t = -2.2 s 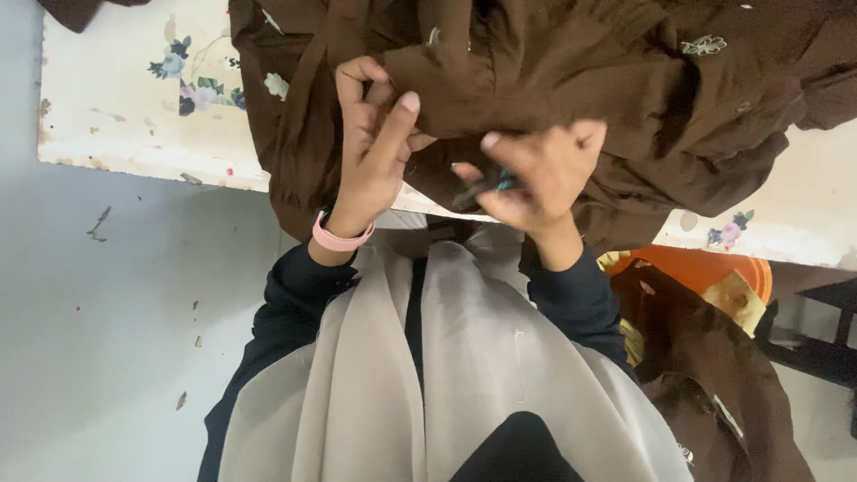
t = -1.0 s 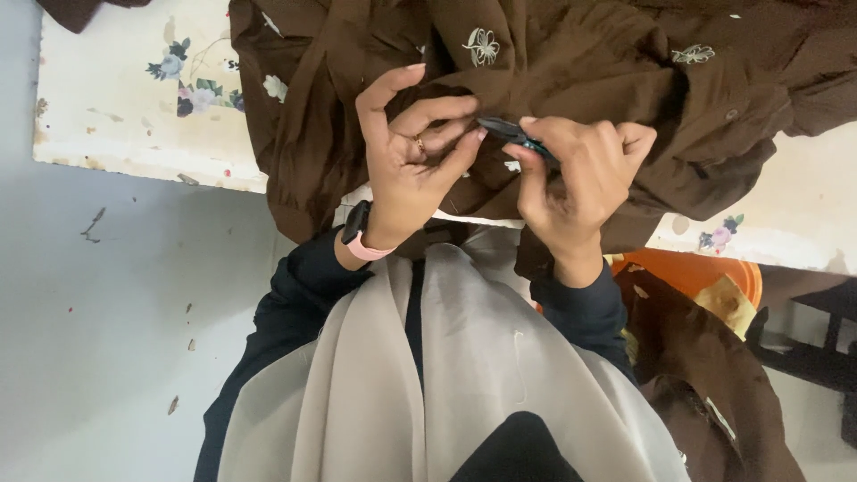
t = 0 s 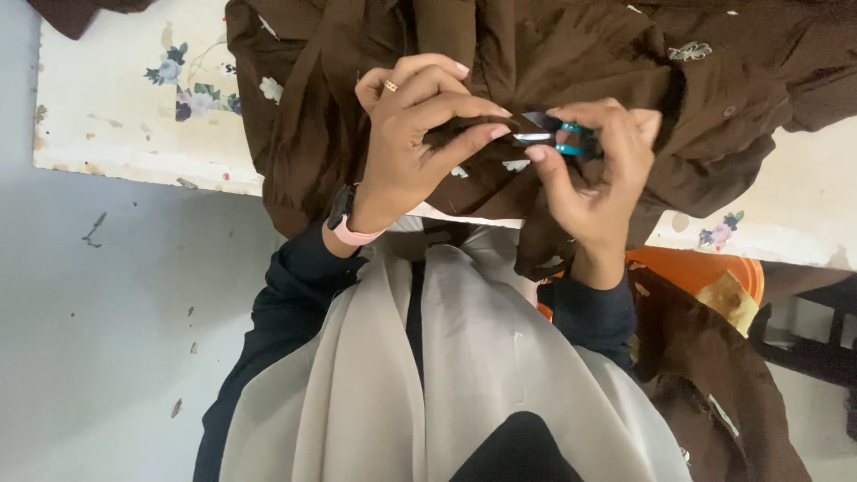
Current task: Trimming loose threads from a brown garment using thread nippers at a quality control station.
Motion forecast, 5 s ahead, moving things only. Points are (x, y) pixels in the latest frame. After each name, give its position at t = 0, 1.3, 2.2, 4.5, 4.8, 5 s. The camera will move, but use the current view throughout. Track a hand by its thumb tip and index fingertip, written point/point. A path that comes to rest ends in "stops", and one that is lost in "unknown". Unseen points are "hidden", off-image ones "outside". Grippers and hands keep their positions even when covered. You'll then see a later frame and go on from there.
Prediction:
teal and black thread nippers: (557, 135) (576, 131) (587, 150) hidden hidden (773, 120)
left hand: (502, 121)/(503, 117) (483, 110)/(496, 99) (492, 117)/(463, 148) unknown
right hand: (526, 151)/(554, 114) (551, 120)/(551, 98) (552, 134)/(561, 131) unknown

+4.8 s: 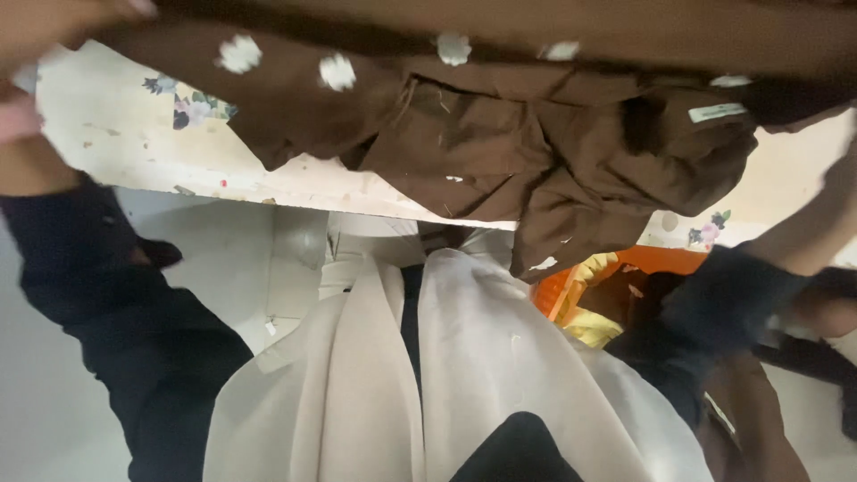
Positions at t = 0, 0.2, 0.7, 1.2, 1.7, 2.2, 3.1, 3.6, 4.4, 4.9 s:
brown garment with white flower embroidery: (502, 87) (507, 96) (526, 104) (529, 107) (533, 106) (534, 116) (540, 115) (522, 116) (514, 114) (518, 110)
teal and black thread nippers: hidden (751, 122) (617, 91) (593, 121) (535, 179) (567, 137) (548, 155) (582, 139) (515, 173) (555, 155)
left hand: (166, 46)/(139, 22) (258, 102)/(240, 62) (515, 142)/(491, 106) (517, 138)/(503, 116) (512, 136)/(470, 124) (514, 147)/(543, 113) (504, 141)/(543, 89) (487, 160)/(489, 66) (486, 153)/(467, 83) (491, 156)/(519, 153)
right hand: (840, 68)/outside (737, 116)/(752, 117) (599, 86)/(591, 79) (570, 98)/(557, 104) (517, 123)/(521, 120) (567, 83)/(562, 93) (527, 127)/(554, 164) (541, 119)/(548, 132) (488, 143)/(490, 147) (533, 132)/(527, 138)

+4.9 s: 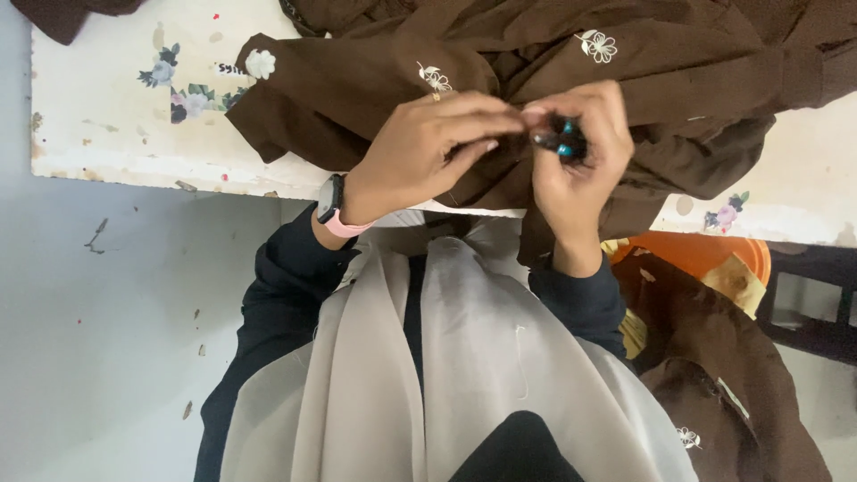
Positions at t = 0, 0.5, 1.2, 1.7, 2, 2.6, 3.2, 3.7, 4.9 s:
brown garment with white flower embroidery: (522, 91) (534, 98) (525, 68) (572, 59) (572, 72) (564, 63) (565, 70) (555, 72) (557, 95)
teal and black thread nippers: (564, 139) (537, 149) (702, 78) (758, 74) (684, 74) (566, 112) (575, 130) (608, 103) hidden
left hand: (495, 142)/(524, 138) (483, 129)/(526, 88) (326, 1)/(293, 3) outside (477, 55)/outside (524, 113)/(510, 25) (531, 135)/(514, 46) (500, 120)/(550, 95) (433, 118)/(423, 80)
right hand: (539, 115)/(533, 122) (509, 124)/(535, 146) (663, 54)/(678, 77) (724, 43)/(733, 50) (665, 64)/(736, 21) (551, 113)/(573, 94) (539, 118)/(572, 76) (574, 86)/(580, 86) unknown

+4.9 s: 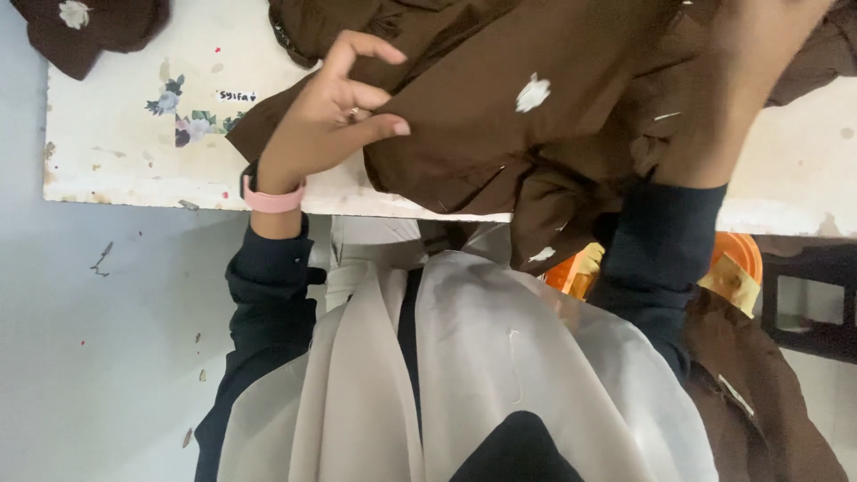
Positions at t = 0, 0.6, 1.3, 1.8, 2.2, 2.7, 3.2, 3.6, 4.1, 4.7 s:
brown garment with white flower embroidery: (522, 100) (515, 100) (538, 110) (544, 109) (541, 97) (539, 100) (528, 81) (527, 83) (527, 87) (529, 101)
teal and black thread nippers: hidden hidden (707, 41) (668, 41) (602, 82) (597, 127) (566, 105) (563, 108) (569, 116) (589, 88)
left hand: (413, 126)/(403, 94) (418, 68)/(393, 77) (559, 63)/(576, 55) (528, 75)/(523, 99) (533, 103)/(503, 77) (533, 111)/(478, 76) (523, 97)/(475, 67) (526, 108)/(479, 68) (520, 111)/(481, 71) (515, 95)/(487, 78)

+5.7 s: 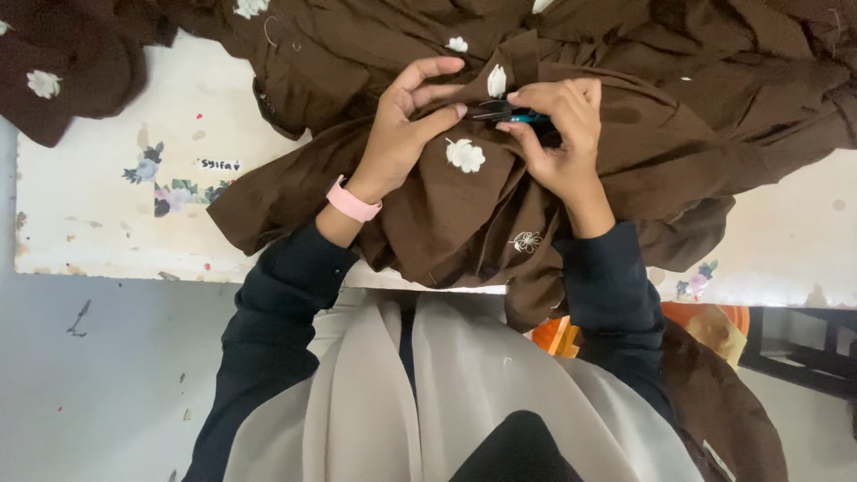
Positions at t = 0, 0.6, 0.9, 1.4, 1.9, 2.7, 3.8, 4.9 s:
brown garment with white flower embroidery: (509, 154) (508, 159) (510, 163) (497, 179) (505, 178) (502, 179) (513, 189) (503, 192)
teal and black thread nippers: (509, 114) (500, 122) (496, 118) (489, 130) (493, 136) (490, 134) (551, 159) (521, 149)
left hand: (463, 108)/(458, 67) (454, 127)/(472, 77) (462, 130)/(478, 74) (459, 125)/(475, 81) (461, 129)/(476, 85) (459, 128)/(476, 88) (479, 162)/(489, 140) (482, 166)/(431, 157)
right hand: (501, 116)/(517, 100) (508, 114)/(510, 115) (501, 118)/(506, 106) (512, 123)/(504, 124) (514, 133)/(507, 135) (509, 132)/(507, 135) (515, 145)/(518, 140) (500, 153)/(522, 137)

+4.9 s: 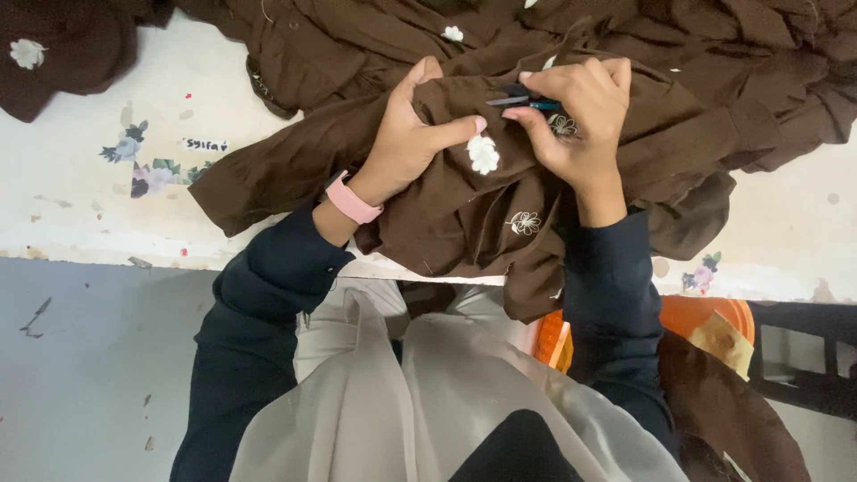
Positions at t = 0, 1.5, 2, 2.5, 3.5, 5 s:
brown garment with white flower embroidery: (506, 147) (509, 147) (512, 149) (505, 154) (500, 158) (530, 150)
teal and black thread nippers: (525, 99) (516, 99) (571, 100) (507, 103) (516, 111) (613, 79)
left hand: (484, 119)/(429, 108) (483, 122)/(432, 111) (485, 118)/(430, 120) (485, 127)/(427, 119) (481, 128)/(427, 120) (470, 122)/(455, 103)
right hand: (503, 103)/(526, 88) (509, 98)/(530, 92) (546, 64)/(559, 74) (508, 98)/(514, 86) (495, 109)/(502, 89) (613, 58)/(596, 56)

